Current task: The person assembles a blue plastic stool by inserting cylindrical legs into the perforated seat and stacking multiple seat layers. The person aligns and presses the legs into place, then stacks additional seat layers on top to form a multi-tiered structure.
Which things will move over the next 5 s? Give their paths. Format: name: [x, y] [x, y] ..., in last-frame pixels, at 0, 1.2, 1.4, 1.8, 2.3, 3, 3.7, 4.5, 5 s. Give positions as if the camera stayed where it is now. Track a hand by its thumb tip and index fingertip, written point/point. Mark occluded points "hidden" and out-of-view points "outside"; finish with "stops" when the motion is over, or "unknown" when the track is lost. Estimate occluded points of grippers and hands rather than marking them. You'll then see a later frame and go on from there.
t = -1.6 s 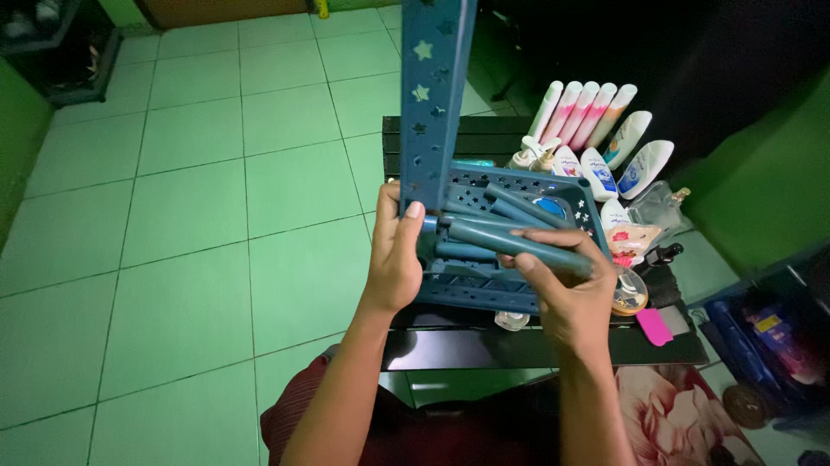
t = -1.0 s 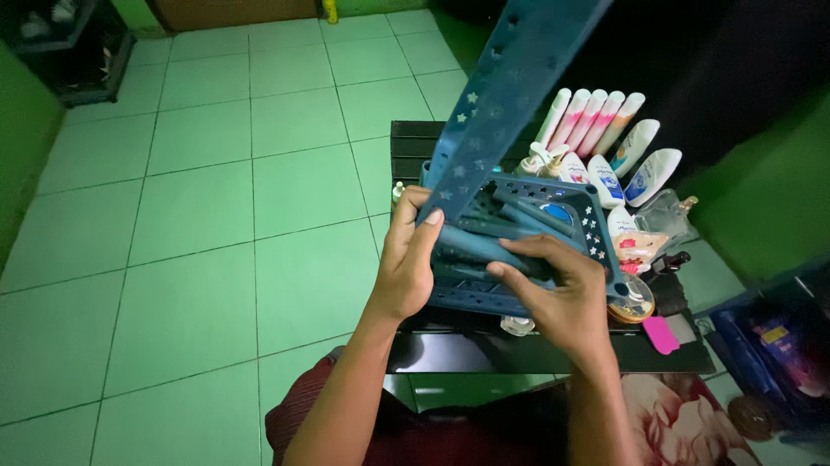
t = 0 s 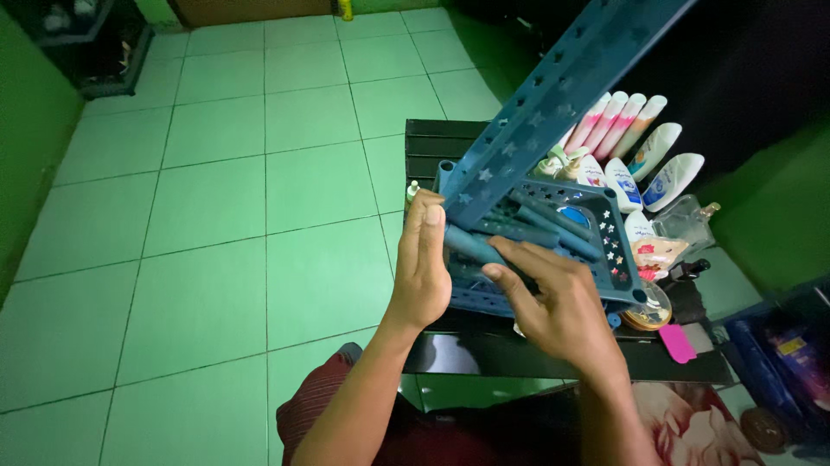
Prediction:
blue star-perforated plastic tray: [551, 101] [512, 89] [509, 91] [525, 94] [522, 91] [526, 100] [516, 100] [364, 96] [387, 98]
blue cylindrical leg: [503, 261] [511, 262] [512, 264] [518, 253] [507, 250] [498, 261] [509, 260] [416, 216] [426, 231]
left hand: [429, 210]/[448, 218] [456, 195]/[476, 190] [460, 193]/[481, 188] [466, 221]/[483, 204] [446, 210]/[455, 206] [417, 173]/[456, 168] [458, 196]/[492, 181] [348, 178]/[411, 162] [360, 182]/[424, 175]
right hand: [486, 267]/[493, 236] [484, 264]/[491, 243] [492, 263]/[497, 245] [557, 219]/[524, 227] [509, 268]/[517, 241] [476, 277]/[501, 253] [489, 273]/[514, 247] [591, 232]/[587, 213] [580, 235]/[581, 213]

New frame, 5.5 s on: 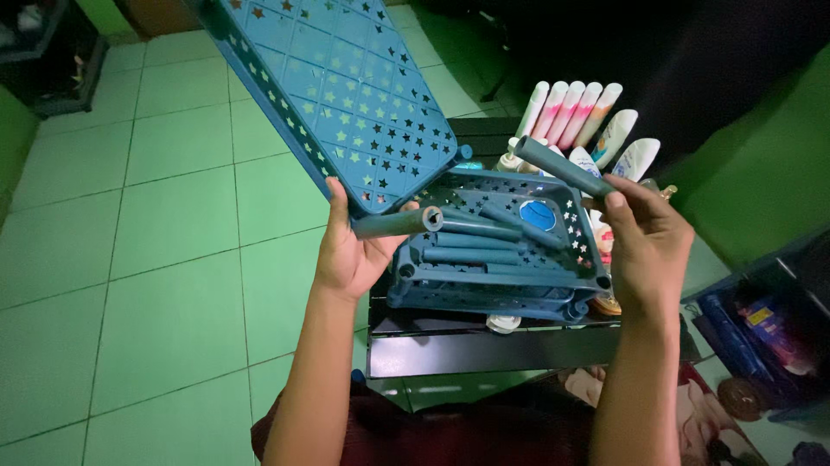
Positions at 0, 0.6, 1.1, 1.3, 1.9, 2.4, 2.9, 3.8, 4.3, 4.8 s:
blue star-perforated plastic tray: [337, 93] [343, 96] [423, 109] [442, 103] [490, 103] [509, 91] [432, 78] [414, 80] [404, 90] [405, 109]
blue cylindrical leg: [397, 224] [400, 229] [380, 261] [388, 241] [401, 124] [411, 76] [353, 35] [465, 4] [466, 15] [480, 18]
blue cylindrical leg: [564, 168] [572, 148] [596, 181] [594, 183] [595, 200] [565, 197] [543, 203] [513, 219] [494, 222] [485, 230]
left hand: [326, 182]/[382, 166] [326, 183]/[383, 165] [347, 191]/[405, 200] [357, 184]/[407, 195] [459, 211]/[451, 192] [497, 191]/[471, 157] [437, 164]/[406, 114] [422, 167]/[420, 140] [410, 172]/[396, 132] [382, 171]/[407, 183]
right hand: [610, 196]/[609, 179] [594, 196]/[587, 201] [565, 195]/[553, 212] [535, 206]/[544, 214] [541, 203]/[540, 222] [511, 210]/[511, 231] [563, 201]/[543, 241] [517, 228]/[533, 210] [499, 235]/[512, 215] [493, 241]/[502, 220]

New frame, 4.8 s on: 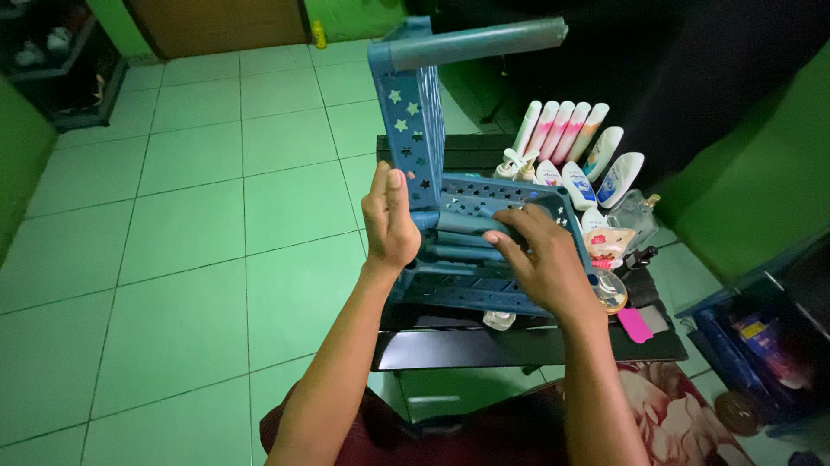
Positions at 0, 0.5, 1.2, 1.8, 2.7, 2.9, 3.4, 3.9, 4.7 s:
blue star-perforated plastic tray: [412, 119] [425, 127] [448, 130] [459, 137] [459, 136] [457, 140] [475, 145] [485, 147] [448, 128]
blue cylindrical leg: [477, 43] [517, 58] [566, 95] [571, 103] [574, 85] [570, 89] [595, 127] [605, 138] [336, 40]
blue cylindrical leg: [482, 227] [477, 230] [471, 246] [469, 248] [474, 245] [469, 245] [468, 257] [475, 264] [388, 221]
left hand: [391, 173]/[413, 185] [397, 177]/[419, 185] [402, 185]/[434, 192] [409, 182]/[436, 192] [426, 187]/[442, 190] [409, 174]/[443, 185] [414, 176]/[452, 189] [429, 190]/[459, 207] [338, 164]/[374, 147]
right hand: [489, 237]/[498, 219] [484, 245]/[496, 218] [463, 265]/[468, 232] [467, 264]/[472, 237] [477, 265]/[486, 233] [470, 265]/[484, 241] [448, 276]/[467, 250] [454, 280]/[470, 255] [579, 184]/[572, 163]

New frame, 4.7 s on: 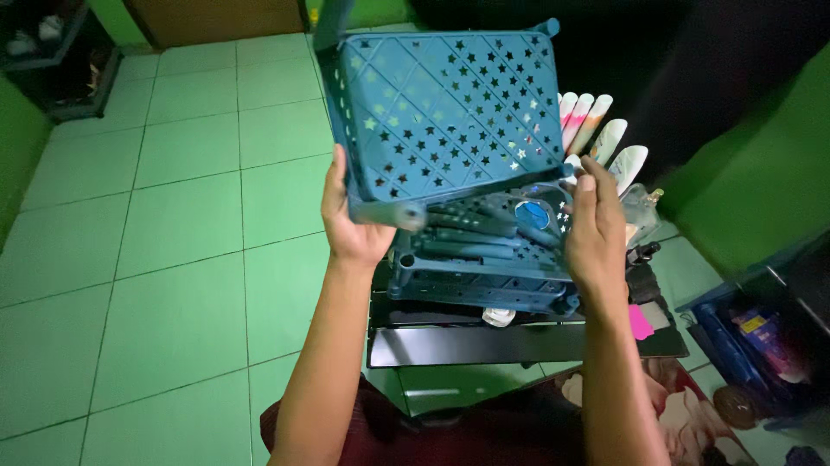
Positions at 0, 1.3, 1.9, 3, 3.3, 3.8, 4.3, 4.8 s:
blue star-perforated plastic tray: [451, 116] [404, 91] [341, 100] [425, 143] [420, 144] [370, 130] [342, 125] [315, 124]
blue cylindrical leg: [332, 19] hidden hidden [412, 16] [415, 19] hidden hidden hidden
blue cylindrical leg: [386, 214] [205, 63] [146, 62] [294, 45] [298, 43] [209, 57] [190, 60] [155, 61]
blue cylindrical leg: hidden hidden hidden hidden hidden [516, 208] [560, 190] [547, 199]
left hand: [334, 153]/[373, 135] [408, 175]/[416, 159] [322, 167]/[334, 142] [374, 183]/[394, 160] [373, 185]/[391, 161] [322, 183]/[341, 159] [292, 174]/[312, 149] [269, 170]/[290, 145]
right hand: [587, 177]/[579, 155] [578, 182]/[543, 180] [580, 206]/[575, 197] [533, 219]/[533, 212] [520, 224]/[521, 215] [533, 223]/[533, 200] [599, 214]/[595, 208] [589, 215]/[573, 213]

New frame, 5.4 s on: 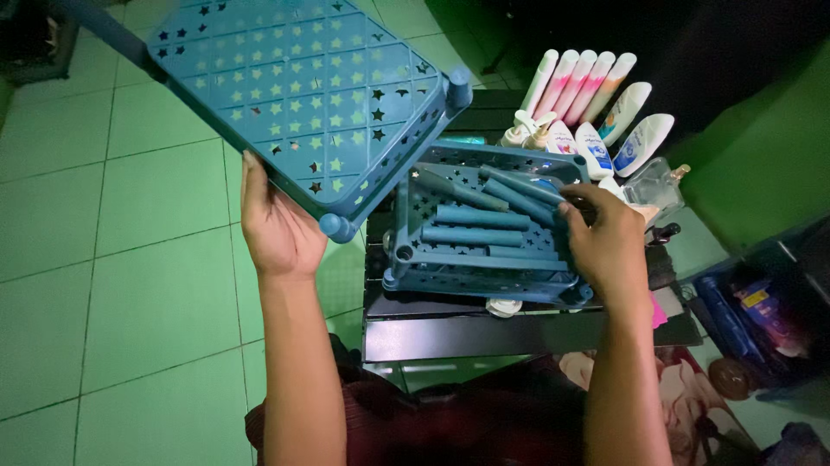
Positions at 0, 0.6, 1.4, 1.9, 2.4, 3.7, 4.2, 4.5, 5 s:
blue star-perforated plastic tray: [301, 101] [313, 97] [281, 97] [299, 98] [300, 102] [314, 101] [325, 103] [367, 110] [436, 98]
blue cylindrical leg: [104, 26] [113, 18] [68, 25] [97, 16] [95, 13] [119, 8] [125, 7] outside outside
blue cylindrical leg: [462, 189] [465, 194] [493, 151] [556, 181] [553, 172] [576, 174] [543, 190] [605, 158] [610, 179]
left hand: [247, 159]/[270, 127] [253, 161]/[276, 131] [228, 156]/[249, 124] [248, 161]/[268, 133] [249, 161]/[270, 132] [257, 157]/[283, 136] [266, 158]/[290, 133] [306, 162]/[322, 126] [321, 165]/[368, 138]
right hand: [563, 205]/[565, 186] [509, 203]/[510, 191] [508, 191]/[504, 182] [531, 224]/[571, 181] [517, 218]/[552, 172] [537, 204]/[562, 203] [514, 218]/[519, 202] [568, 168]/[542, 166] [557, 179]/[565, 200]

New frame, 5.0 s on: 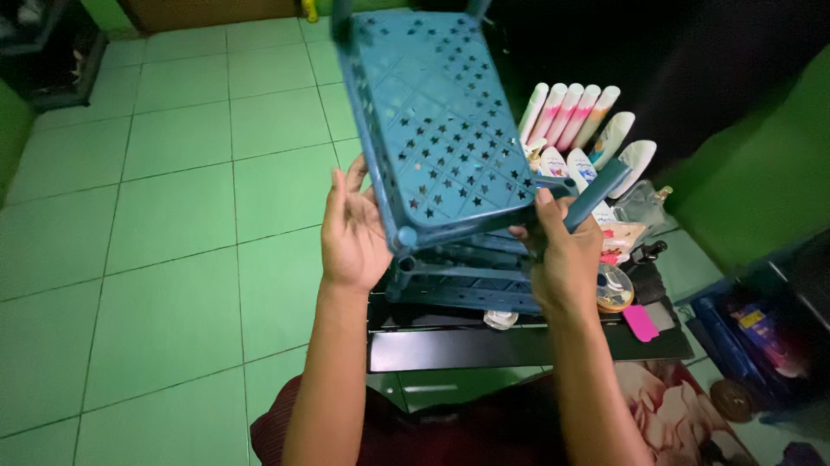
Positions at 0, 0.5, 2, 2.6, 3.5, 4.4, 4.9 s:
blue star-perforated plastic tray: [438, 123] [487, 100] [465, 91] [431, 96] [424, 90] [441, 90] [432, 94]
blue cylindrical leg: [477, 6] hidden hidden [627, 26] [539, 61] [535, 98] [520, 89]
blue cylindrical leg: [594, 195] [613, 217] [556, 232] [506, 232] [481, 230] [459, 228] [459, 226]
left hand: [336, 179]/[378, 156] [398, 187]/[419, 160] [441, 207]/[466, 195] [394, 186]/[421, 170] [410, 172]/[420, 140] [368, 172]/[398, 135] [360, 166]/[423, 144]
right hand: [547, 195]/[555, 215] [571, 203]/[568, 228] [506, 229]/[510, 250] [512, 254]/[525, 232] [486, 248]/[487, 215] [461, 249]/[461, 212] [455, 249]/[458, 216]

